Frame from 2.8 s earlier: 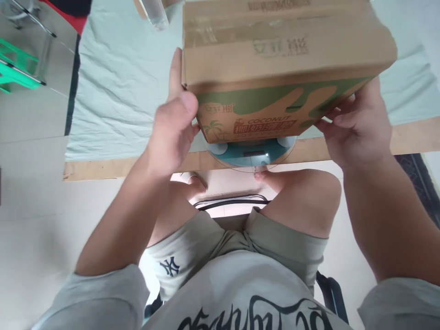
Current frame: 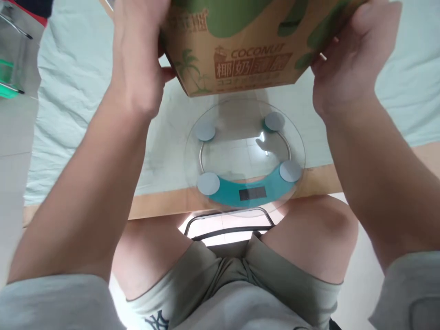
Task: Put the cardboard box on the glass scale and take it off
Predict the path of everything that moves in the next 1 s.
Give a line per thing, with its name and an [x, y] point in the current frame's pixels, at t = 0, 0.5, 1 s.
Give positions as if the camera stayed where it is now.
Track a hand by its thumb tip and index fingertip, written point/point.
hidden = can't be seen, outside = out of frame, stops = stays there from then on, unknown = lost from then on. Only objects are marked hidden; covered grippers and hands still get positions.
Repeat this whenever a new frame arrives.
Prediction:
brown and green cardboard box: [251, 39] [235, 48] [241, 20]
right hand: [338, 24]/outside [296, 44]/[288, 9] [326, 62]/[319, 56]

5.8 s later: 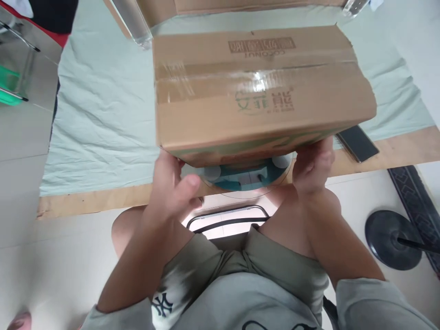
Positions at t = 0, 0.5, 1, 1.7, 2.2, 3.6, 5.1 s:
brown and green cardboard box: [258, 99] [238, 58] [228, 38] [228, 50] [228, 50] [226, 31] [254, 116]

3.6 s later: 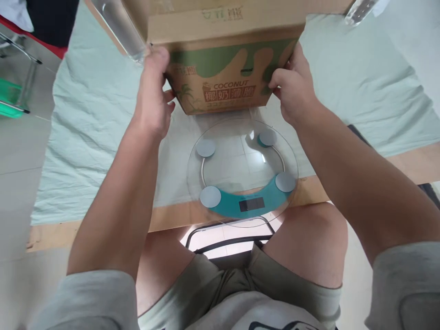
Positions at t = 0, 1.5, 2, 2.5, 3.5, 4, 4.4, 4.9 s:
brown and green cardboard box: [225, 50] [257, 136] [265, 140] [269, 151] [229, 38] [242, 54] [241, 58] [243, 54]
left hand: [158, 48]/[171, 46] [168, 176]/[170, 180] [180, 179]/[185, 165] [185, 221]/[193, 169] [188, 77]/[167, 48] [201, 68]/[200, 56] [203, 85]/[195, 68] [148, 152]/[155, 153]
right hand: [271, 85]/[272, 48] [325, 160]/[323, 172] [321, 159]/[310, 155] unknown

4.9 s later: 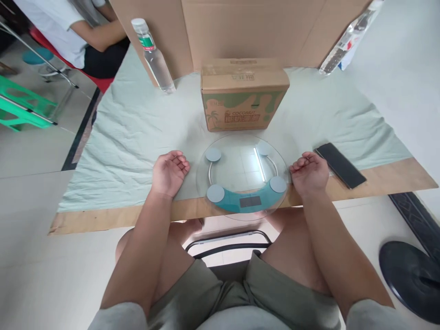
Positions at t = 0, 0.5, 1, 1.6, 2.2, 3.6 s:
round glass scale with teal panel: [243, 174] [243, 174] [243, 174] [244, 173] [244, 165] [242, 164]
left hand: [171, 153]/[175, 154] [176, 152]/[175, 155] [195, 164]/[196, 163] [199, 174]/[200, 181] [199, 167]/[203, 172] [203, 168]/[202, 168]
right hand: [312, 152]/[306, 155] [315, 150]/[309, 155] [294, 156]/[293, 153] [284, 165]/[282, 167] [285, 158]/[282, 158] [281, 158]/[280, 158]

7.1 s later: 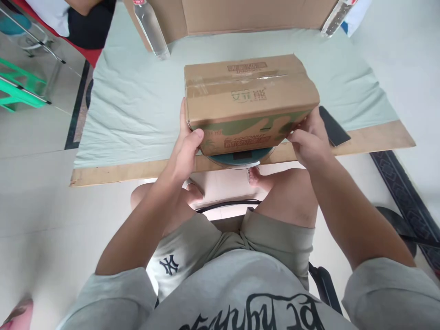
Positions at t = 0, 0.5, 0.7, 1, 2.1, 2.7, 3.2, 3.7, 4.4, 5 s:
brown and green cardboard box: [247, 103] [246, 102] [247, 105] [247, 105] [249, 102] [247, 69] [230, 41] [231, 51] [231, 45] [231, 45]
left hand: [205, 125]/[204, 106] [191, 119]/[194, 106] [181, 114]/[187, 101] [172, 104]/[177, 96] [186, 115]/[197, 113] [185, 91]/[195, 96] [183, 33]/[197, 55] [182, 42]/[192, 55] [183, 136]/[172, 152] [178, 121]/[176, 141]
right hand: [283, 131]/[287, 106] [285, 133]/[286, 111] [298, 123]/[288, 113] [318, 107]/[299, 96] [304, 112]/[291, 115] [300, 76]/[287, 92] [269, 30]/[259, 47] [274, 48]/[259, 58] [293, 130]/[298, 144] [289, 124]/[292, 142]

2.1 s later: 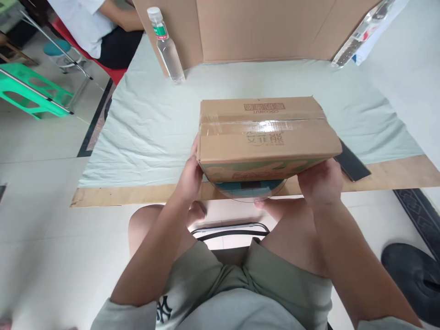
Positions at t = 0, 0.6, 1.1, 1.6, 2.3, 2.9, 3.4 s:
brown and green cardboard box: [265, 138] [264, 106] [246, 73] [245, 81] stops
left hand: [197, 149]/[208, 145] [199, 124]/[208, 128] [200, 66]/[213, 85] [199, 73]/[207, 83] [192, 165]/[179, 180] [188, 151]/[185, 168] [179, 148]/[177, 174]
right hand: [325, 152]/[310, 153] [321, 115]/[305, 128] [286, 65]/[274, 79] [288, 79]/[272, 86] [310, 164]/[315, 180] [305, 158]/[308, 176] [305, 160]/[307, 176]

